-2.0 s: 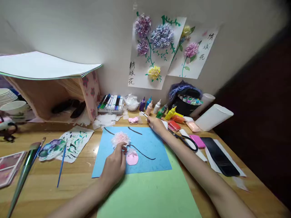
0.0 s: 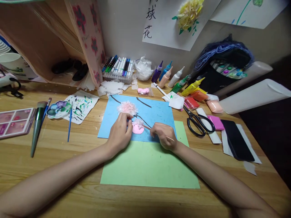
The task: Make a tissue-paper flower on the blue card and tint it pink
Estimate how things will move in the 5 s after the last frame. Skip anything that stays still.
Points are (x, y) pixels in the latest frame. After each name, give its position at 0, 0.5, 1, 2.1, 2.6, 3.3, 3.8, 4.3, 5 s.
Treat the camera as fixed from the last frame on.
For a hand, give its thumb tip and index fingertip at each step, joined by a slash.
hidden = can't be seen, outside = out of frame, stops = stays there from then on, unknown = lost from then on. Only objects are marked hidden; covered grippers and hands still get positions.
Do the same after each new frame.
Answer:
wooden craft stick: (158, 133) (156, 132) (142, 111) (138, 89) (139, 90) (168, 96) (169, 105) (174, 103) (167, 119)
pile of white tissue squares: (111, 88) (111, 88) (111, 88) (111, 88) (112, 87) (148, 85) (156, 98) stops
small white tissue square: hidden hidden hidden hidden hidden (107, 94) (112, 91) (129, 85) (155, 124)
left hand: (130, 121)/(132, 119) (130, 122)/(133, 120) (130, 123)/(134, 121) (128, 124)/(133, 122) (115, 92)/(113, 84) (143, 84)/(147, 82) (114, 87)/(115, 88) (129, 88)/(127, 90) (150, 119)/(147, 115)
right hand: (158, 130)/(152, 139) (154, 127)/(151, 137) (131, 100)/(142, 117) (124, 89)/(124, 94) (136, 92)/(137, 95) (169, 97)/(167, 99) (167, 107)/(164, 105) (170, 107)/(167, 105) (157, 120)/(161, 120)

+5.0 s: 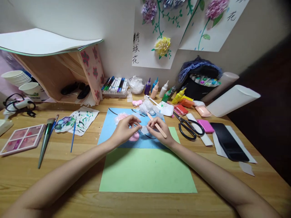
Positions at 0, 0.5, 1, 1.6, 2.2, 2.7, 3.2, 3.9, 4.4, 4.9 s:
wooden craft stick: (157, 125) (159, 137) (156, 134) (152, 133) (152, 130) (149, 130) (151, 130) (155, 122) (141, 119) (147, 123)
small white tissue square: (144, 130) (139, 133) (134, 130) stops
small white tissue square: (136, 115) (136, 115) (136, 115) (136, 115) (136, 115) (136, 115) (136, 115) (136, 115) (135, 117) (135, 124)
left hand: (142, 126)/(140, 123) (139, 133)/(139, 130) (128, 129)/(127, 132) (127, 133)/(124, 139) (127, 133)/(125, 139) (128, 133)/(125, 138) (128, 133)/(125, 139) (106, 151)/(130, 152) unknown
right hand: (148, 127)/(152, 127) (159, 130)/(154, 142) (155, 126)/(151, 139) (150, 126)/(147, 137) (149, 120)/(150, 135) (147, 122)/(148, 135) (147, 121)/(149, 135) (153, 115)/(151, 126) (137, 120)/(137, 121) (139, 124)/(142, 124)

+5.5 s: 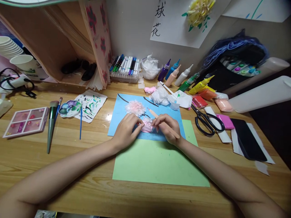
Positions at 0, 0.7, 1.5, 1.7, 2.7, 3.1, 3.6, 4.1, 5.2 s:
wooden craft stick: (164, 124) (162, 137) (159, 111) (159, 114) (170, 94) (165, 99) (165, 99) (178, 93) (151, 125)
small white tissue square: hidden hidden hidden hidden hidden hidden (160, 92) (163, 90) (132, 112)
left hand: (143, 124)/(142, 126) (140, 119)/(142, 120) (139, 118)/(141, 119) (139, 119)/(141, 119) (138, 119)/(141, 120) (138, 120)/(141, 120) (138, 120)/(140, 120) (139, 120)/(141, 120) (131, 109)/(128, 117)
right hand: (159, 125)/(157, 127) (156, 129)/(156, 138) (152, 101)/(154, 118) (150, 103)/(154, 121) (159, 100)/(162, 100) (162, 98)/(160, 99) (163, 98)/(161, 99) (168, 93)/(171, 92) (145, 123)/(142, 123)

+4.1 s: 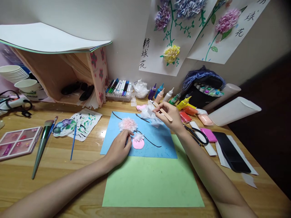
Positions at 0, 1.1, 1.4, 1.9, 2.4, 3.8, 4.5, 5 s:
wooden craft stick: (163, 112) (143, 141) (144, 140) (149, 127) (146, 127) (148, 128) (146, 131) (143, 132)
small white tissue square: (151, 110) (126, 129) (130, 132) (125, 129) (133, 135) (136, 139) stops
left hand: (131, 137)/(133, 137) (124, 127)/(121, 134) (128, 130)/(126, 136) (123, 128)/(121, 136) (129, 132)/(128, 138) (134, 135)/(132, 136) stops
right hand: (155, 112)/(157, 111) (137, 140)/(134, 140) (140, 139)/(137, 139) (146, 117)/(144, 132) (142, 115)/(146, 132) (143, 118)/(149, 134) (138, 121)/(145, 136) (135, 123)/(142, 138)

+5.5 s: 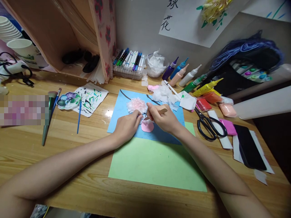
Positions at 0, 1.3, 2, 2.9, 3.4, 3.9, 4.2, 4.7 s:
wooden craft stick: (157, 114) (156, 113) (156, 112) (175, 112) (167, 129) (166, 136) (162, 134) (165, 138)
small white tissue square: hidden hidden hidden (171, 102) (153, 127) (147, 129) (149, 124) (149, 122)
left hand: (141, 116)/(140, 118) (141, 117)/(140, 119) (141, 116)/(140, 119) (142, 116)/(141, 118) (149, 129)/(147, 126) (141, 130)/(138, 131) (141, 126)/(138, 128) (141, 120)/(138, 120)
right hand: (146, 104)/(153, 121) (146, 102)/(154, 120) (146, 102)/(153, 119) (172, 110)/(171, 112) (157, 131)/(161, 132) (166, 136)/(158, 140) (160, 133)/(155, 136) (164, 137)/(157, 139)

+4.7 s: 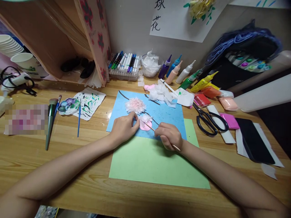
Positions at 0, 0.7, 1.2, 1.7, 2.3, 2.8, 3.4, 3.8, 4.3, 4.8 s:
wooden craft stick: (161, 136) (158, 135) (151, 122) (157, 120) (148, 118) (152, 114) stops
right hand: (160, 135)/(154, 138) (153, 133)/(150, 137) (151, 110)/(151, 123) (154, 109)/(153, 125) (145, 108)/(147, 122) (147, 103)/(149, 119) stops

